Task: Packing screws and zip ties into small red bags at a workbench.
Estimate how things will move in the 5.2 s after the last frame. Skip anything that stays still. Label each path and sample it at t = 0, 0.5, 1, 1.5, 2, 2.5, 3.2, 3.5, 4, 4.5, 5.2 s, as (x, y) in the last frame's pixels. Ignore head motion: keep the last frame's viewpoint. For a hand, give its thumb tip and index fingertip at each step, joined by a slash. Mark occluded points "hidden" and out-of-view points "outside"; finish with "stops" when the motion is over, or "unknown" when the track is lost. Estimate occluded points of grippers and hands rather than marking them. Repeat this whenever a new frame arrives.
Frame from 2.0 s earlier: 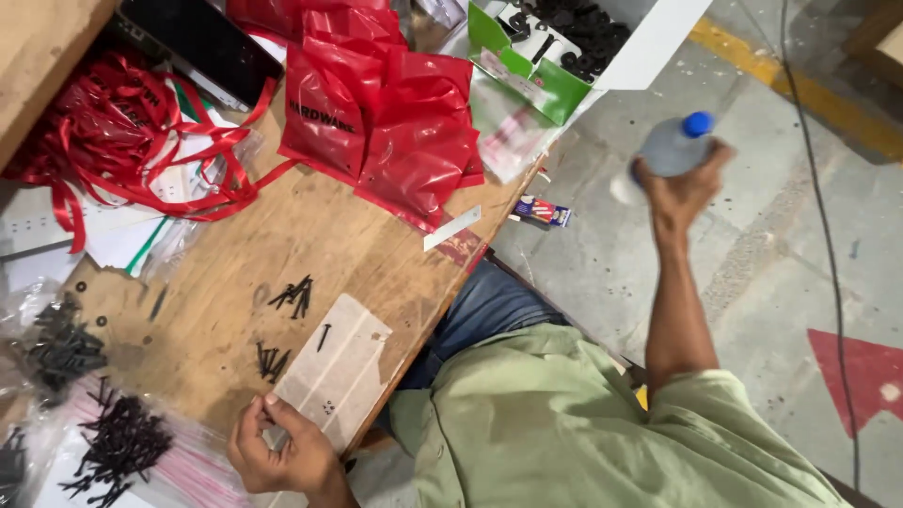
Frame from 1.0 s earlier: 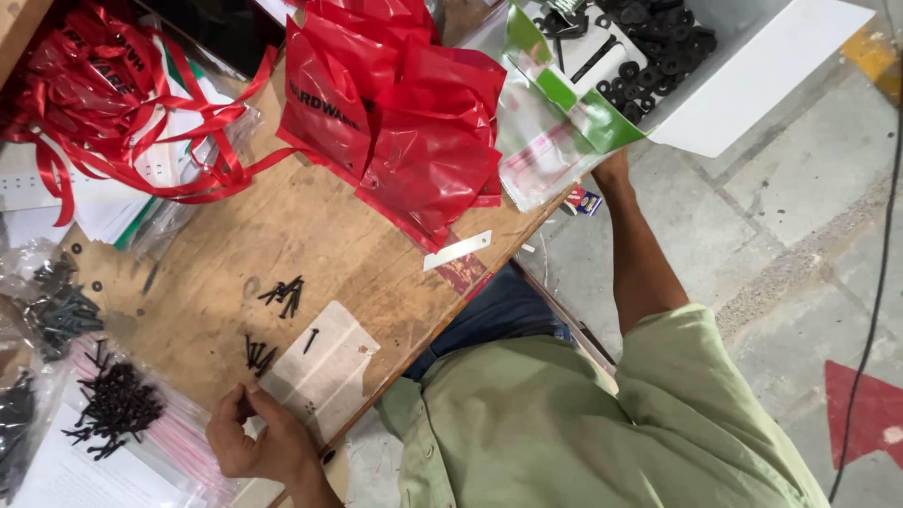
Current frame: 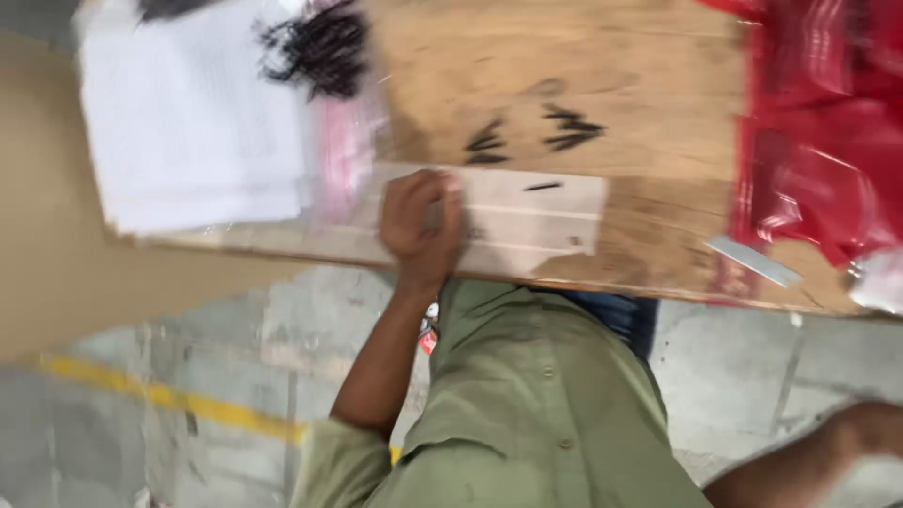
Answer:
small bunch of black screws: (533, 135) (533, 135) (533, 135) (533, 135) (533, 135) (533, 135) (516, 139) (516, 140) (516, 142) (511, 147) (450, 172)
single black screw: (543, 186) (494, 192) (490, 202) (487, 205) (475, 205) (435, 185) hidden hidden hidden hidden hidden
left hand: (448, 185)/(444, 180) (432, 191)/(416, 169) (429, 191)/(418, 171) (433, 194)/(425, 176) (432, 196)/(415, 167) (426, 201)/(414, 165) (519, 171)/(510, 144) (514, 173)/(503, 148) (514, 168)/(497, 139) (497, 190)/(477, 155) (460, 216)/(413, 163)

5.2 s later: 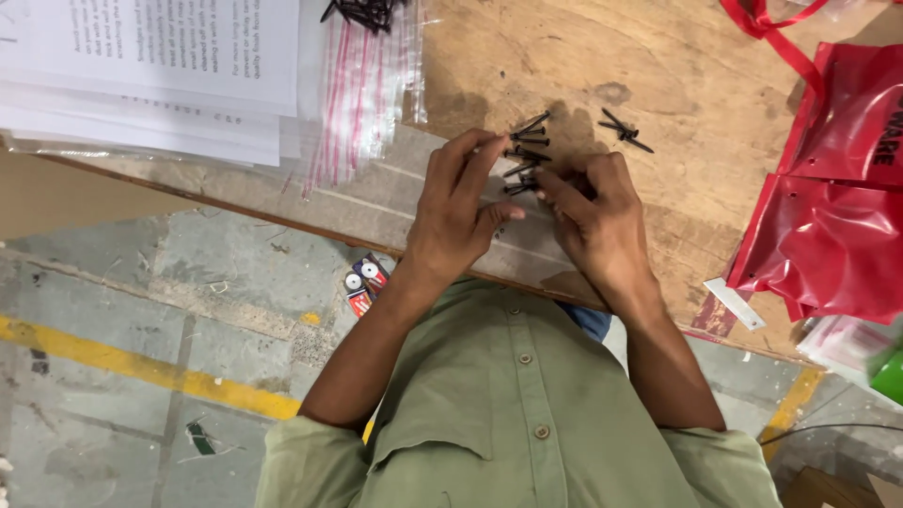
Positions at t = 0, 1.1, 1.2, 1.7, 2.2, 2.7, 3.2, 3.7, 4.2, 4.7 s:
small bunch of black screws: (528, 158) (510, 148) (507, 149) (519, 144) (547, 132) (581, 155) (581, 155) (581, 155) (555, 147) (557, 133)
small red HARDWARE bag: (851, 116) (851, 116) (851, 116) (851, 116) (851, 116) (851, 116) outside (512, 262) (482, 245) (495, 231)
left hand: (525, 210)/(503, 137) (518, 183)/(490, 111) (517, 184)/(489, 110) (493, 163)/(479, 115) (512, 178)/(501, 129) (543, 207)/(524, 136) (612, 249)/(583, 147) (540, 262)/(506, 186) (498, 265)/(449, 184) (506, 261)/(454, 177)
right hand: (555, 202)/(539, 168) (543, 136)/(508, 103) (532, 152)/(510, 92) (532, 155)/(522, 117) (546, 161)/(542, 112) outside (880, 150)/outside (599, 401)/(615, 346) (563, 178)/(563, 120) (566, 141)/(591, 125)

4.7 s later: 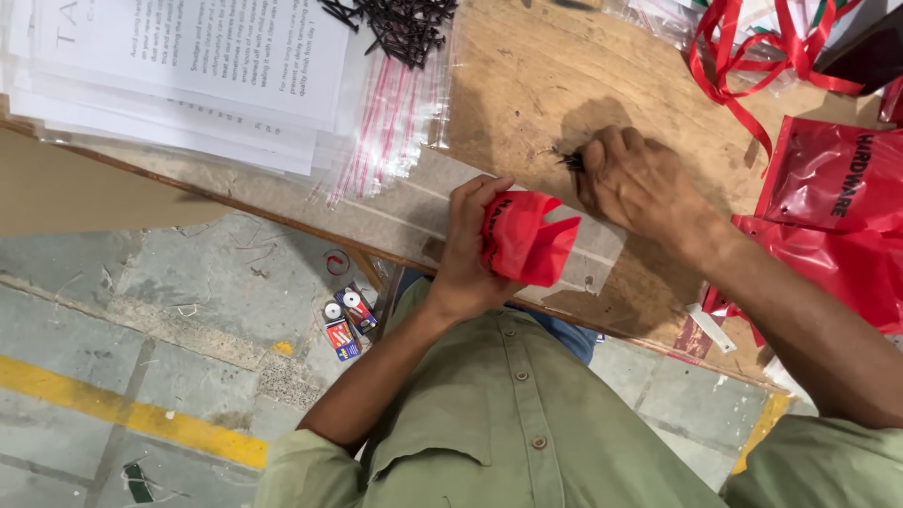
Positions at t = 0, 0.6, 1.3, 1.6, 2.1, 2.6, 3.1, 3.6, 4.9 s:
small bunch of black screws: (574, 162) (613, 221) hidden hidden hidden hidden hidden hidden hidden
small red HARDWARE bag: (529, 237) (559, 215) (560, 207) (529, 204) (532, 216) (552, 245) (583, 228) (562, 169) (612, 171)
left hand: (537, 265)/(507, 180) (571, 244)/(515, 161) (588, 246)/(522, 160) (551, 230)/(486, 156) (545, 248)/(486, 161) (555, 278)/(524, 172) (540, 226)/(564, 186) (567, 215)/(563, 160) (611, 192)/(592, 107)
right hand: (584, 168)/(606, 157) (615, 246)/(653, 256) (601, 204)/(602, 209) (597, 205)/(592, 169) (619, 209)/(613, 189) (592, 243)/(576, 191) (662, 211)/(637, 187) (653, 216)/(712, 137) (655, 196)/(658, 190)

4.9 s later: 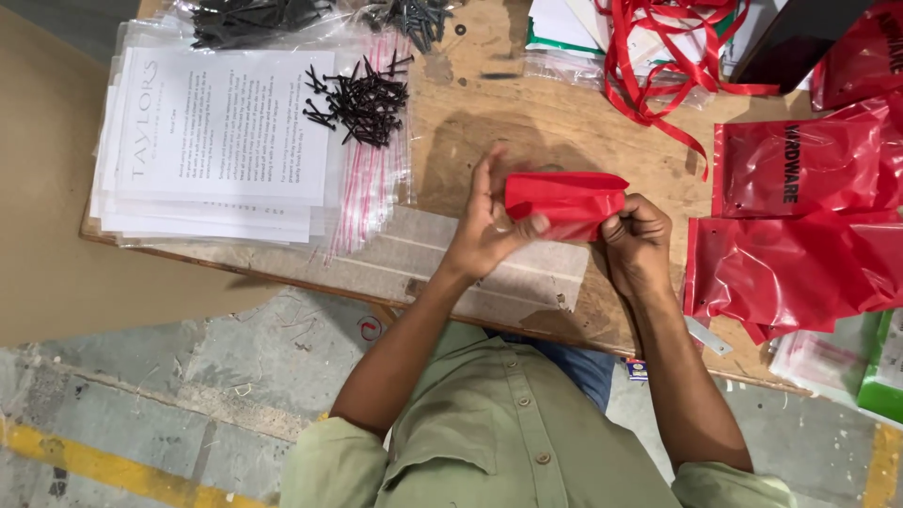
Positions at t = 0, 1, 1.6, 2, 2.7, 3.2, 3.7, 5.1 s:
small red HARDWARE bag: (564, 203) (554, 218) (572, 224) (564, 215) (541, 207) (553, 212) (552, 209) (564, 223)
left hand: (541, 214)/(512, 155) (533, 210)/(534, 196) (559, 245)/(558, 210) (545, 218)/(555, 194) (541, 231)/(542, 208) (531, 224)/(534, 214) (542, 230)/(541, 221) (533, 216)/(535, 179)
right hand: (604, 215)/(605, 209) (598, 228)/(598, 205) (619, 203)/(621, 200) (592, 223)/(582, 210) (565, 232)/(568, 218) (562, 235)/(560, 214) (559, 236)/(553, 217) (614, 205)/(601, 200)

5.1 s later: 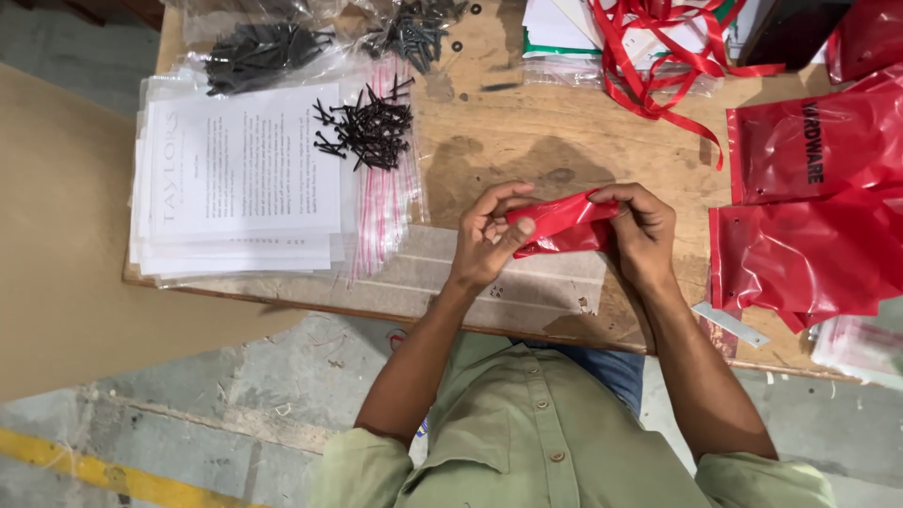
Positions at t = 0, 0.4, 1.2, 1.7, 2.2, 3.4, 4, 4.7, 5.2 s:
small red HARDWARE bag: (562, 226) (550, 233) (538, 232) (552, 237) (546, 234) (553, 234) (540, 229) (555, 231) (544, 233)
left hand: (526, 223)/(526, 186) (526, 233)/(520, 199) (508, 218)/(511, 213) (522, 222)/(513, 209) (510, 228)/(517, 218) (520, 229)/(522, 219) (524, 224)/(526, 209) (536, 240)/(538, 227) (530, 221)/(529, 212)
right hand: (612, 203)/(598, 199) (594, 208)/(594, 195) (583, 223)/(571, 219) (589, 220)/(594, 212) (587, 230)/(579, 220) (575, 228)/(578, 215) (546, 252)/(580, 184) (565, 223)/(565, 213) (556, 235)/(556, 222)

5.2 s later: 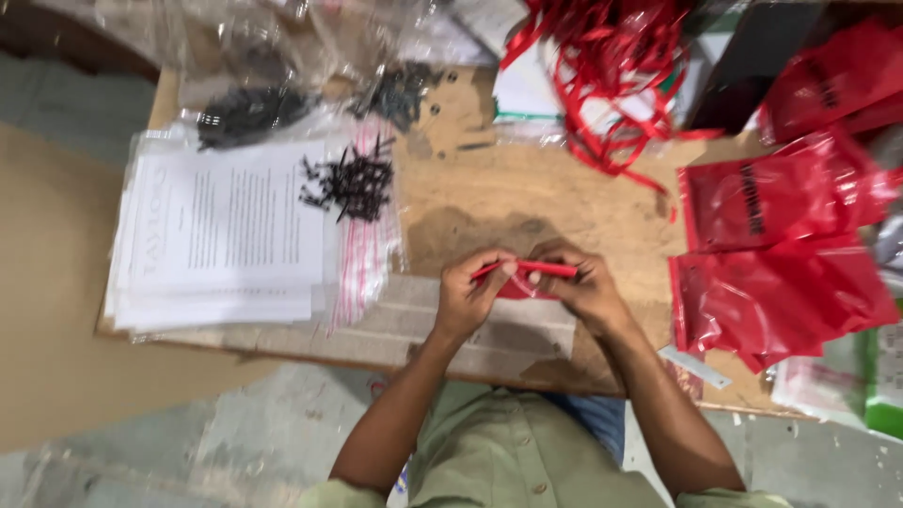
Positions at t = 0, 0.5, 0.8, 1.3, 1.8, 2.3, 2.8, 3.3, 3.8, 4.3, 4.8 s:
small red HARDWARE bag: (525, 277) (521, 266) (518, 267) (525, 265) (525, 268) (525, 272) (537, 267) (535, 278) (541, 290) (541, 281) (542, 279)
left hand: (511, 266)/(510, 258) (506, 259)/(505, 250) (507, 259)/(506, 250) (514, 258)/(508, 255) (511, 264)/(505, 258) (516, 265)/(511, 261) (514, 268)/(509, 261) (516, 280)/(513, 270) stops
right hand: (536, 279)/(535, 267) (527, 275)/(522, 261) (524, 276)/(519, 265) (531, 267)/(526, 265) (533, 269)/(526, 262) (533, 277)/(521, 270) (532, 277)/(525, 255) (529, 278)/(527, 264) (516, 299)/(516, 274) (524, 294)/(524, 278) (530, 289)/(522, 265)

